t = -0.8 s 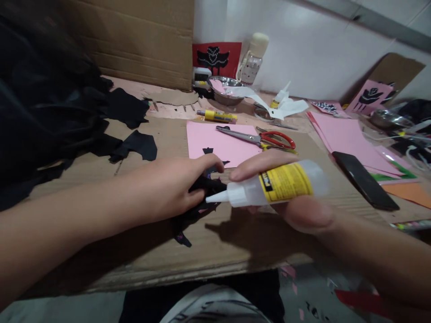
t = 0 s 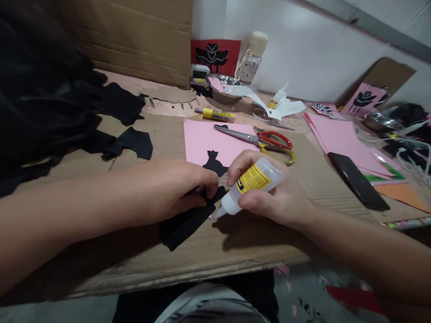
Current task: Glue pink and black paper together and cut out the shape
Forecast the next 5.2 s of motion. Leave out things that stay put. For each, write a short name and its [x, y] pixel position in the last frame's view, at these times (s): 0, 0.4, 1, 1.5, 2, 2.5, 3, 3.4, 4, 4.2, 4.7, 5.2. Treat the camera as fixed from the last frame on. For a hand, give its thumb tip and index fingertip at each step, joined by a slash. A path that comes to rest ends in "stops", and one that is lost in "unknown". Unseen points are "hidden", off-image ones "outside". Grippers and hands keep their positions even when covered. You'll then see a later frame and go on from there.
translucent glue bottle with yellow label: [251, 184] [240, 182] [228, 184] [226, 185] [231, 182] [237, 184] [228, 182] [227, 182] [225, 183] [225, 183] [224, 185] [224, 188]
left hand: [201, 200]/[206, 204] [203, 213]/[209, 208] [201, 209]/[207, 209] [201, 204]/[206, 207] [201, 205]/[205, 209] [201, 203]/[205, 208] stops
right hand: [230, 203]/[237, 189] [230, 172]/[227, 189] [223, 163]/[221, 187] [220, 163]/[221, 192] [225, 195]/[226, 174] [222, 167]/[224, 188] [216, 164]/[219, 187] [213, 167]/[218, 189] [213, 169]/[218, 189] [214, 169]/[218, 189] [212, 172]/[216, 191] [208, 181]/[214, 195]

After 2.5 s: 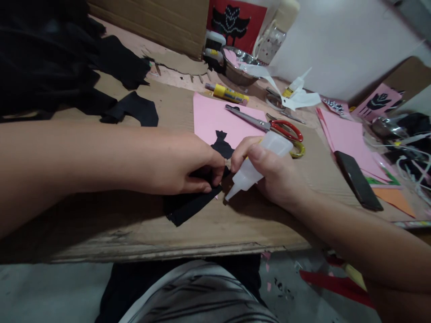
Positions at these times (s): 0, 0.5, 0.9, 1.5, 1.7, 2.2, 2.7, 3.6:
translucent glue bottle with yellow label: [259, 162] [251, 159] [251, 159] [249, 159] [249, 159] [249, 161] [249, 163] [318, 85]
black sheet piece with pink paper cutout: [197, 198] [196, 198] [195, 198] [195, 199] [195, 199] [195, 199] [195, 199] [211, 167]
left hand: [207, 184]/[210, 189] [206, 184]/[212, 189] [207, 182]/[210, 191] [204, 184]/[208, 190] [205, 184]/[207, 191] [203, 185]/[208, 191] [204, 183]/[210, 189] [227, 145]/[232, 147]
right hand: [244, 143]/[236, 169] [236, 139]/[230, 168] [233, 142]/[230, 170] [234, 143]/[230, 169] [235, 143]/[230, 170] [233, 147]/[228, 172] [229, 155]/[226, 175] [340, 74]/[327, 54]

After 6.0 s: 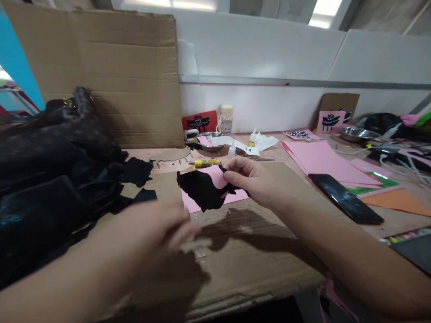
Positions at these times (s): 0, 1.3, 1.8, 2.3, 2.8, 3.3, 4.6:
right hand: [219, 175]/[224, 180] [206, 189]/[201, 190] [207, 188]/[207, 195] [209, 182]/[213, 192] [226, 167]/[216, 190] [209, 185]/[207, 194] [210, 183]/[205, 182]

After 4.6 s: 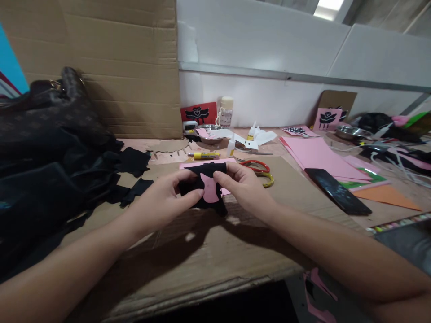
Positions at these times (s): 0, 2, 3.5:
black sheet piece with pink paper cutout: [206, 186] [147, 138] [187, 171]
scissors with red and yellow handles: [242, 166] hidden [230, 175]
left hand: [208, 190]/[211, 187] [161, 137]/[148, 140] [198, 169]/[195, 171]

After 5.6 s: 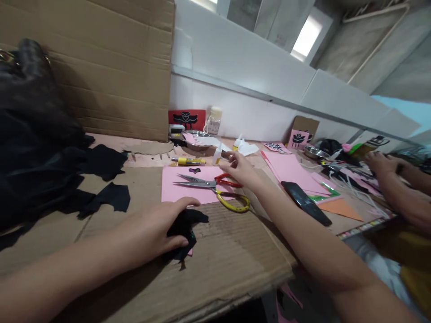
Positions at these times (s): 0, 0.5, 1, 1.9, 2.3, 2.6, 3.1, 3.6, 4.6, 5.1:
translucent glue bottle with yellow label: [218, 154] [220, 153] [218, 167] [210, 218] [211, 208] [211, 211] [205, 216] [211, 221] [200, 218] [199, 219]
black sheet piece with pink paper cutout: [185, 231] [182, 232] [184, 232] [183, 238] [181, 239] [181, 239] [180, 238] [180, 237] [181, 235] [180, 233]
left hand: [184, 239]/[197, 210] [190, 249]/[190, 246] [182, 249]/[188, 246] [174, 241]/[188, 244] [187, 262]/[189, 244] [183, 242]/[187, 244] [180, 243]/[186, 246] unknown
right hand: [221, 165]/[224, 155] [215, 157]/[215, 154] unknown

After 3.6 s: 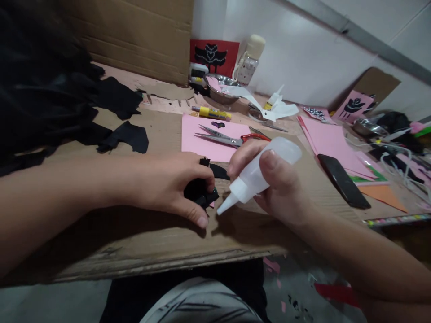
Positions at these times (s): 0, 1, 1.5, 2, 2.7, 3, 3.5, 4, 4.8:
translucent glue bottle with yellow label: [261, 174] [233, 172] [231, 172] [230, 173] [231, 176] [232, 178] [248, 161] [244, 173] [230, 172]
right hand: [254, 148]/[235, 176] [221, 153]/[221, 178] [217, 156]/[218, 180] [215, 158]/[219, 179] [214, 166]/[220, 185] [214, 171]/[222, 188] [249, 151]/[235, 159] [226, 169]/[233, 172] [215, 161]/[218, 184]

